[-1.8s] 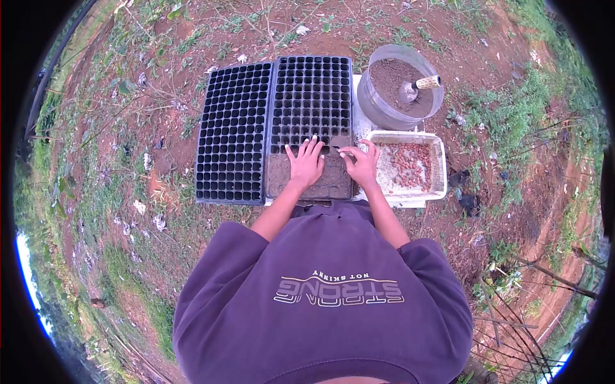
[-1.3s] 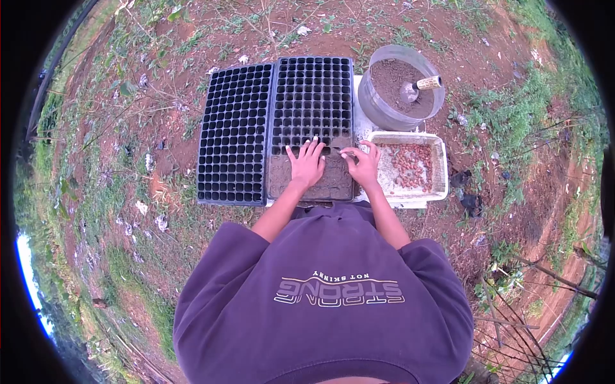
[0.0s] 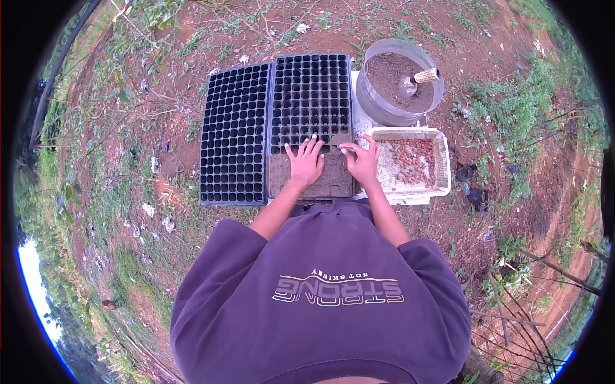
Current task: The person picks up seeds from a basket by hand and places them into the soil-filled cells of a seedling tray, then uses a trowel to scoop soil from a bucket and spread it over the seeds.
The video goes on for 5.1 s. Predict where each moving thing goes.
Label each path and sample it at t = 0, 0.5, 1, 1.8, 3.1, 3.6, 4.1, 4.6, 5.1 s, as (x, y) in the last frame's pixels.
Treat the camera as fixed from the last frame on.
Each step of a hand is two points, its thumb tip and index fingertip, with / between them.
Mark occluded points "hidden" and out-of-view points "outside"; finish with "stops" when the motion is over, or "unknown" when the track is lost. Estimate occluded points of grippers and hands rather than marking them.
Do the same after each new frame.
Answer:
small wooden stick: (337, 146) (337, 146) (337, 145) (337, 146) (337, 145) (351, 144) (353, 174) (384, 184) (382, 157)
left hand: (321, 156)/(320, 142) (320, 156)/(319, 142) (320, 156)/(320, 142) (321, 156)/(320, 142) (319, 157)/(320, 142) (311, 163)/(310, 149) (298, 184)/(296, 181) (329, 193)/(330, 188) (380, 166)/(374, 147)
right hand: (345, 152)/(343, 148) (344, 152)/(342, 148) (343, 153)/(341, 148) (340, 154)/(342, 148) (342, 151)/(343, 146) (348, 150)/(350, 145) (354, 188)/(359, 178) (386, 199)/(388, 190) (407, 175)/(406, 166)

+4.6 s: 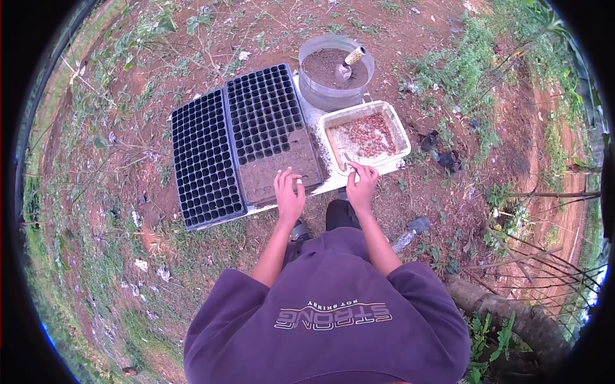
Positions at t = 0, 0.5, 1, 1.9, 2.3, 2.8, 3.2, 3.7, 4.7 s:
small wooden stick: (347, 161) (339, 141) stops
left hand: (299, 182)/(298, 177) (338, 148)/(328, 132) (339, 148)/(329, 131) (337, 148)/(329, 132) (334, 144)/(330, 133) (286, 152)/(280, 142) (281, 155)/(275, 143) stops
right hand: (352, 172)/(351, 163) (366, 148)/(363, 140) (372, 131)/(368, 125) (361, 135)/(360, 130) (362, 132)/(365, 128) (325, 130)/(325, 125) (303, 140)/(302, 136) (299, 145)/(297, 139) (303, 147)/(298, 142)

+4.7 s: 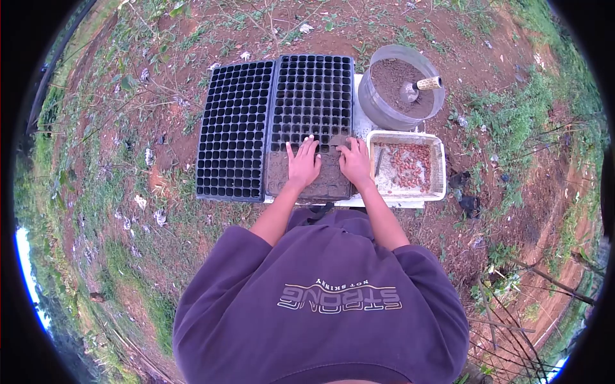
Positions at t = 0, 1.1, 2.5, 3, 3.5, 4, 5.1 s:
small wooden stick: (380, 160) (380, 160) (380, 160) (380, 160) (380, 160) (380, 160) (374, 139)
right hand: (343, 156)/(340, 148) (342, 156)/(339, 148) (342, 157)/(338, 148) (342, 155)/(337, 147) (341, 159)/(338, 149) (377, 153)/(378, 148) (373, 153)/(375, 144)

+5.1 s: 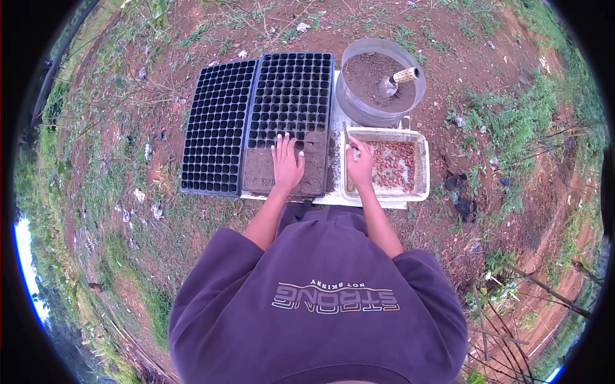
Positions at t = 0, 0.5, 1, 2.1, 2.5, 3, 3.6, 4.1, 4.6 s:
small wooden stick: (347, 135) (311, 156) (316, 147) (316, 144) (315, 146) (315, 141) (317, 133) stops
right hand: (347, 150)/(348, 140) (323, 160)/(321, 156) (327, 153)/(326, 149) (333, 148)/(327, 144) (330, 150)/(325, 147) (329, 145)/(327, 139) (325, 138)/(326, 134) (316, 136)/(319, 133) (320, 136)/(323, 133)

